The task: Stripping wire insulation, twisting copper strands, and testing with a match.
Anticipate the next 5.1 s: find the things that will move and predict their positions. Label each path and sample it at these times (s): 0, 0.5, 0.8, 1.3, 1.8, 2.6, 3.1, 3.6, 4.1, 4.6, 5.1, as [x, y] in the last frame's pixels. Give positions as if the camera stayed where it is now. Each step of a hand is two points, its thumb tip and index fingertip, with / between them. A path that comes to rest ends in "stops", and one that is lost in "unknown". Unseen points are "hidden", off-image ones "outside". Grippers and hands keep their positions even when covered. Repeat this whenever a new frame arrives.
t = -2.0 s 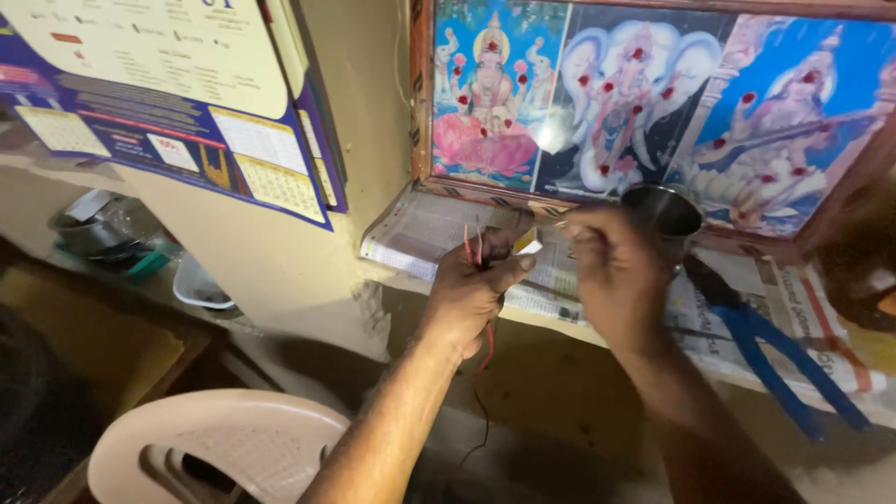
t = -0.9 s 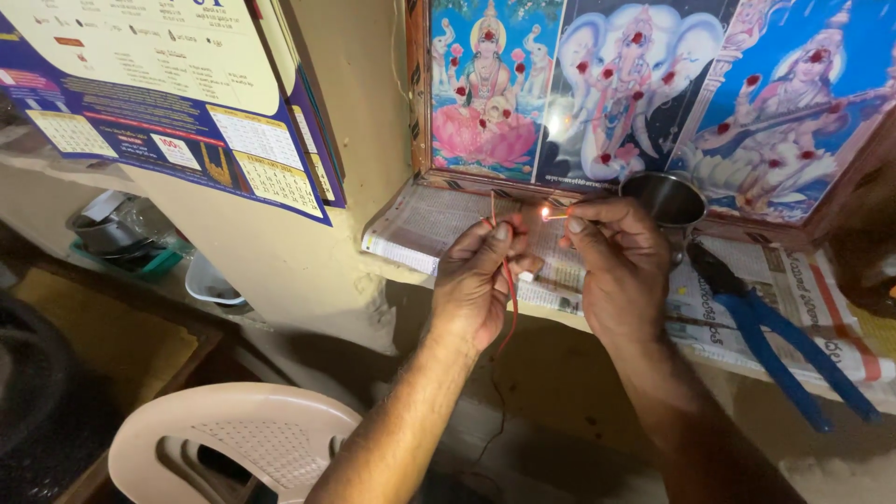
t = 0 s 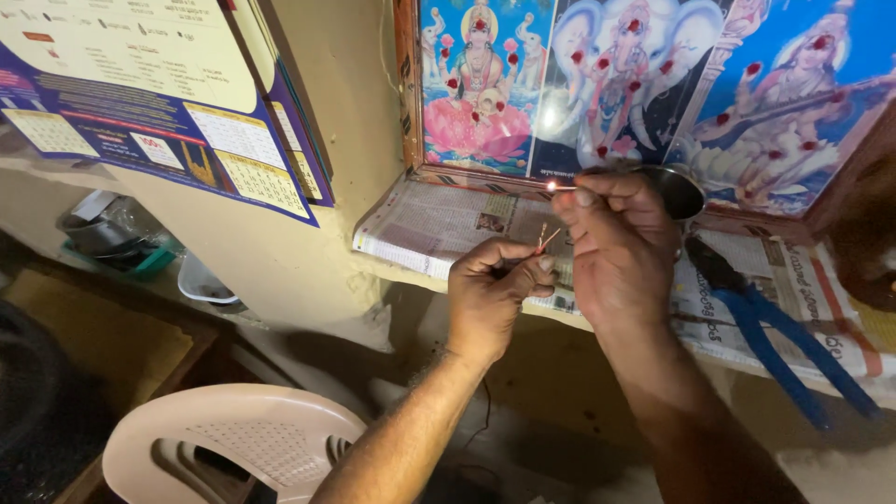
red and black wire: [538, 252] [522, 301] [521, 304] [515, 305] [533, 260] [540, 291] [518, 291] [512, 303] [523, 250] stops
matchstick: [564, 188] [558, 176] [557, 170] [578, 209] [548, 229] [551, 218] [557, 227] [568, 234] [557, 243] [551, 242] [549, 240]
left hand: [543, 261]/[538, 254] [544, 260]/[539, 250] [540, 264]/[541, 255] [537, 264]/[530, 257] [543, 268]/[535, 262] [546, 269]/[541, 256] [523, 256]/[510, 240] stops
right hand: [585, 197]/[594, 187] [577, 183]/[594, 179] [577, 174]/[594, 170] [595, 219]/[605, 212] [559, 239]/[565, 234] [562, 227]/[566, 229] [569, 232]/[583, 216] [575, 247]/[624, 214] [565, 254]/[621, 213] [560, 253]/[615, 207] [556, 252]/[615, 206]

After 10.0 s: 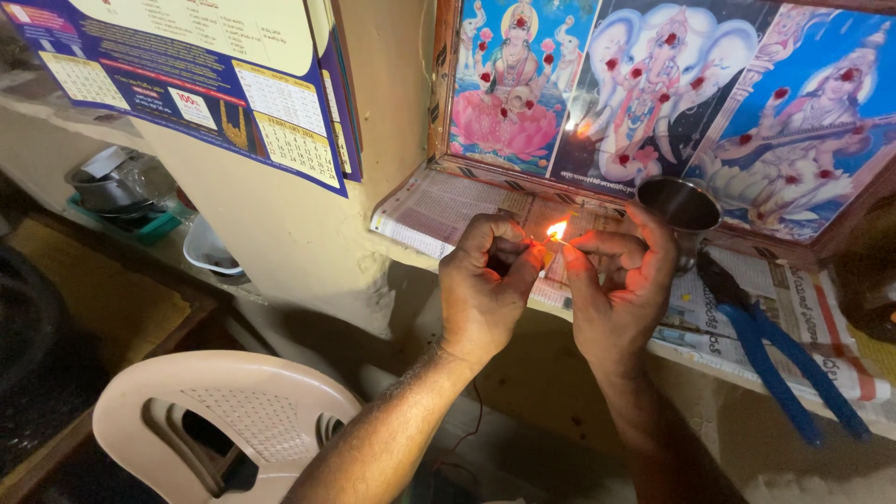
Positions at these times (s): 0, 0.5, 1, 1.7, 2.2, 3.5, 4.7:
red and black wire: [536, 244] [535, 254] [621, 382] outside [699, 500] [629, 411] [616, 383]
matchstick: [561, 242] [606, 263] outside hidden hidden hidden hidden
left hand: [538, 251]/[523, 239] [538, 261]/[519, 248] [616, 396]/[605, 373] outside/[654, 490] outside/[682, 490] [619, 423]/[604, 406] [611, 397]/[599, 373]
right hand: [567, 252]/[629, 207] [617, 279]/[695, 238] outside outside outside [670, 406]/[677, 396] [661, 389]/[661, 377]

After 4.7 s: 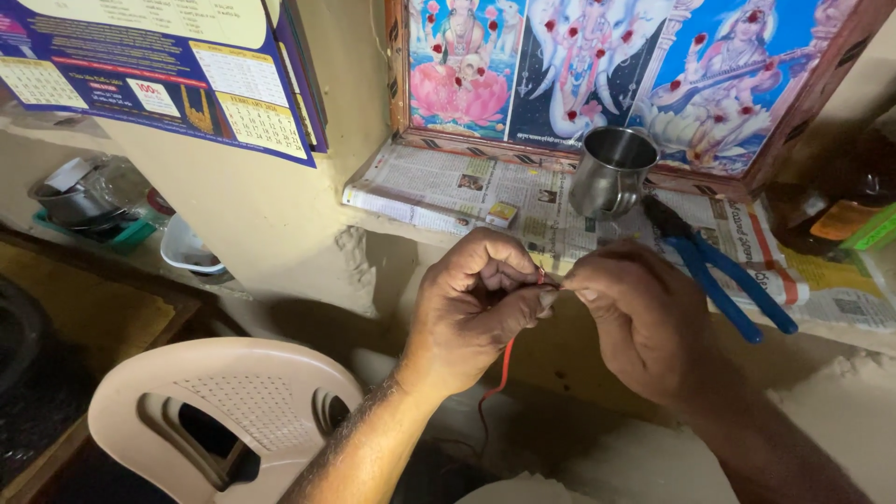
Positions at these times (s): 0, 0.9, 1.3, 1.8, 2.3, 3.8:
red and black wire: [546, 283] [553, 288] [552, 287] [552, 298] [554, 300] [563, 297]
left hand: [544, 297]/[530, 274] [542, 298]/[530, 272] [551, 304]/[534, 251] [548, 309]/[533, 265] [550, 317]/[534, 264] [556, 310]/[555, 278]
right hand: [582, 284]/[580, 273] [586, 290]/[580, 272] [584, 288]/[580, 248] [586, 286]/[572, 251] [579, 290]/[565, 267] [583, 295]/[570, 274]

